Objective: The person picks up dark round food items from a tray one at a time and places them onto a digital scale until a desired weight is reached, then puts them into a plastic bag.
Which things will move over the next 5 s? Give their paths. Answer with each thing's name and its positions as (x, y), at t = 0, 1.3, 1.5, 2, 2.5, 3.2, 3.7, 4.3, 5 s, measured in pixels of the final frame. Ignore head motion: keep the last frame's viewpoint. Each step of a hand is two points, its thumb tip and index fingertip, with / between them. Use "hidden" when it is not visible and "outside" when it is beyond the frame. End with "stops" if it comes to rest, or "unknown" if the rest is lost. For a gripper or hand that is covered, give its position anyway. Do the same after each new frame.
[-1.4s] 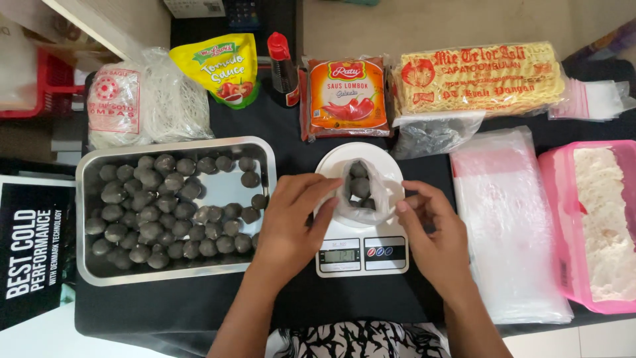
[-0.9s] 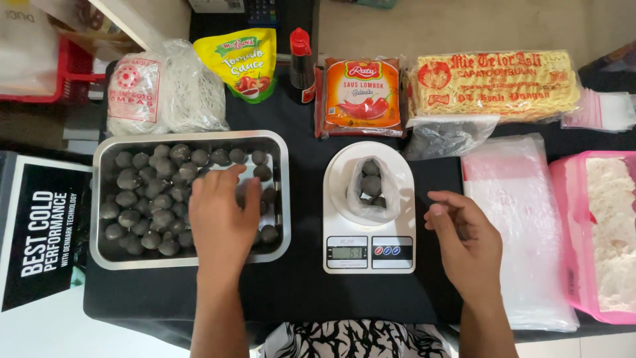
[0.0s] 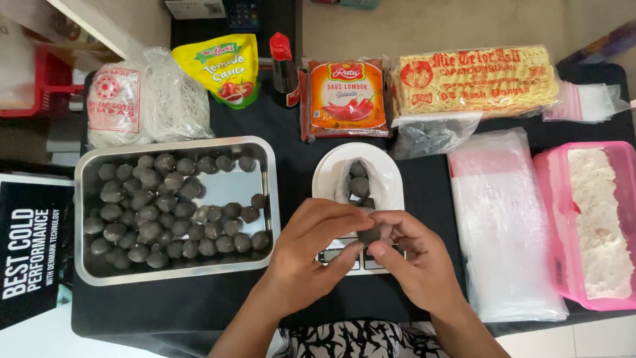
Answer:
dark round food ball: (369, 235) (364, 207) stops
left hand: (362, 243)/(369, 222) (351, 210)/(371, 201) (337, 199)/(343, 181) (341, 191)/(346, 169) (233, 177)/(234, 162) (239, 227)/(235, 213) (250, 210)/(255, 184) (242, 196)/(237, 187) (175, 185)/(157, 163)
right hand: (374, 245)/(369, 221) (370, 226)/(367, 223) (377, 225)/(376, 215) (385, 194)/(382, 181) (470, 188)/(463, 181) (465, 194)/(458, 187) (455, 201)/(447, 192) (440, 200)/(433, 193) (445, 201)/(438, 194)

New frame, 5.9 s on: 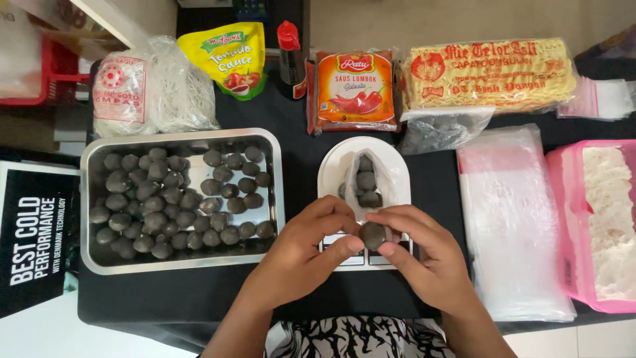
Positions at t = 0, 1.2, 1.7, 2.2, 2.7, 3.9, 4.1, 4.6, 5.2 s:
clear plastic bag of dark balls: (367, 183) (367, 183) (379, 186) (373, 188) (372, 187) (372, 187) (372, 187) (379, 186) (370, 186)
dark round food ball: (373, 236) (380, 183) (372, 179) (383, 192) (383, 192) (383, 192) (383, 192) hidden hidden
dark round food ball: (235, 160) (235, 160) (235, 160) (235, 160) (212, 161) (358, 222) (350, 183) (373, 173) hidden
left hand: (358, 241)/(358, 239) (375, 195)/(367, 173) (376, 202)/(388, 196) (353, 192)/(366, 170) (214, 177)/(214, 161) (359, 232)/(360, 210) (350, 194)/(344, 167) (369, 189)/(393, 173) (343, 169)/(346, 152)
right hand: (382, 246)/(369, 218) (391, 191)/(392, 181) (399, 181)/(396, 178) (415, 183)/(412, 176) (434, 201)/(432, 201) (368, 239)/(366, 211) (415, 187)/(409, 177) (402, 172)/(400, 175) (405, 183)/(405, 180)

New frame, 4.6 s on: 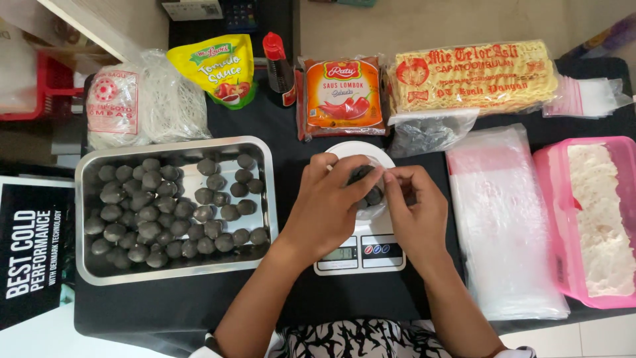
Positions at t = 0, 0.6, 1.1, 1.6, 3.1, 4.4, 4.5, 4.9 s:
clear plastic bag of dark balls: (367, 189) (358, 188) (353, 186) (355, 181) (352, 184) (361, 195) (364, 199) (365, 209)
left hand: (356, 192)/(379, 176) (329, 173)/(332, 156) (346, 185)/(340, 170) (336, 172)/(338, 160) (281, 174)/(281, 155) (327, 199)/(338, 179) (334, 206)/(342, 184) (340, 217)/(347, 206)
right hand: (389, 174)/(387, 177) (392, 185)/(391, 182) (378, 184)/(381, 183) (374, 177)/(388, 171) (430, 184)/(432, 176) (401, 195)/(384, 192) (397, 198)/(384, 197) (387, 208)/(380, 201)

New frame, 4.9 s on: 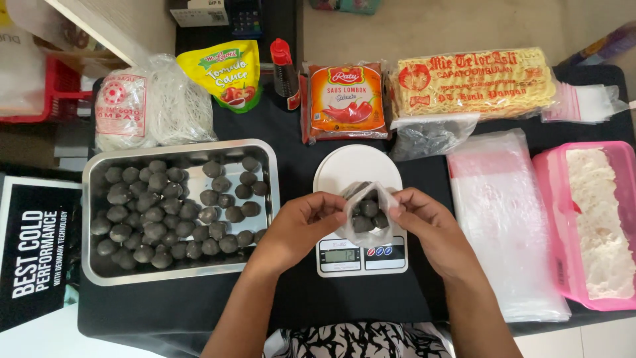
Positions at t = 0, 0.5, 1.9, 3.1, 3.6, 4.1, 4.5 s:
clear plastic bag of dark balls: (369, 211) (367, 221) (363, 205) (362, 201) (366, 187) (364, 205) (366, 212)
left hand: (344, 218)/(350, 208) (346, 229)/(346, 222) (333, 202)/(330, 184) (336, 198)/(335, 197) (338, 202)/(336, 179) (326, 222)/(333, 212) (328, 220)/(334, 228)
right hand: (390, 210)/(383, 203) (389, 229)/(391, 222) (402, 197)/(416, 183) (407, 199)/(404, 198) (407, 205)/(409, 186) (415, 214)/(403, 215) (414, 221)/(402, 223)

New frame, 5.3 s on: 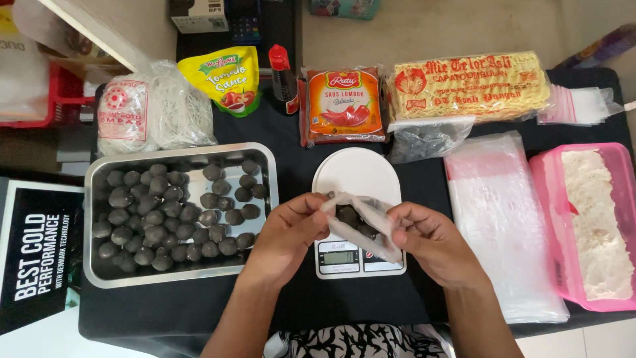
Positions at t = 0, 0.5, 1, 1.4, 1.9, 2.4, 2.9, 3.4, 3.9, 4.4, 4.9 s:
clear plastic bag of dark balls: (358, 223) (362, 209) (372, 196) (376, 187) (371, 169) (362, 193) (362, 196) (362, 197) (362, 203) (363, 203) (365, 209)
left hand: (326, 212)/(329, 212) (325, 226)/(325, 224) (343, 205)/(343, 196) (336, 191)/(339, 176) (346, 184)/(348, 165) (329, 231)/(326, 223) (330, 232)/(327, 232) (339, 238)/(337, 227) (338, 244)/(328, 237) (323, 232)/(322, 250) (333, 249)/(333, 236)
right hand: (392, 235)/(389, 228) (408, 213)/(420, 210) (407, 191)/(421, 178) (420, 185)/(418, 167) (414, 174)/(414, 156) (406, 240)/(405, 221) (408, 231)/(396, 224) (400, 240)/(395, 235) (398, 244)/(403, 239) (409, 237)/(416, 238) (412, 244)/(421, 244)

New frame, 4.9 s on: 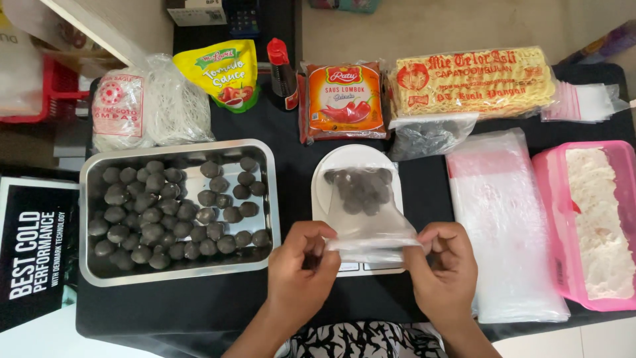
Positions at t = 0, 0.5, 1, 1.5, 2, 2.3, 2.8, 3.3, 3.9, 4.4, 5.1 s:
clear plastic bag of dark balls: (365, 208) (370, 208) (375, 234) (368, 179) (359, 198) (358, 200) (357, 199) (357, 199) (358, 195) (358, 195) (357, 203)
left hand: (332, 249)/(332, 236) (343, 238)/(357, 234) (349, 223)/(346, 226) (338, 186)/(343, 182) (335, 259)/(341, 242) (336, 254)/(339, 253) (345, 251)/(339, 254) (330, 249)/(334, 247) (344, 257)/(338, 227) (337, 251)/(340, 228) (326, 257)/(321, 241)
right hand: (413, 244)/(421, 244) (426, 243)/(426, 234) (422, 238)/(422, 229) (412, 195)/(419, 190) (417, 246)/(405, 232) (409, 250)/(402, 242) (406, 250)/(402, 242) (391, 251)/(397, 247) (410, 239)/(420, 233) (395, 243)/(412, 228) (398, 248)/(407, 247)

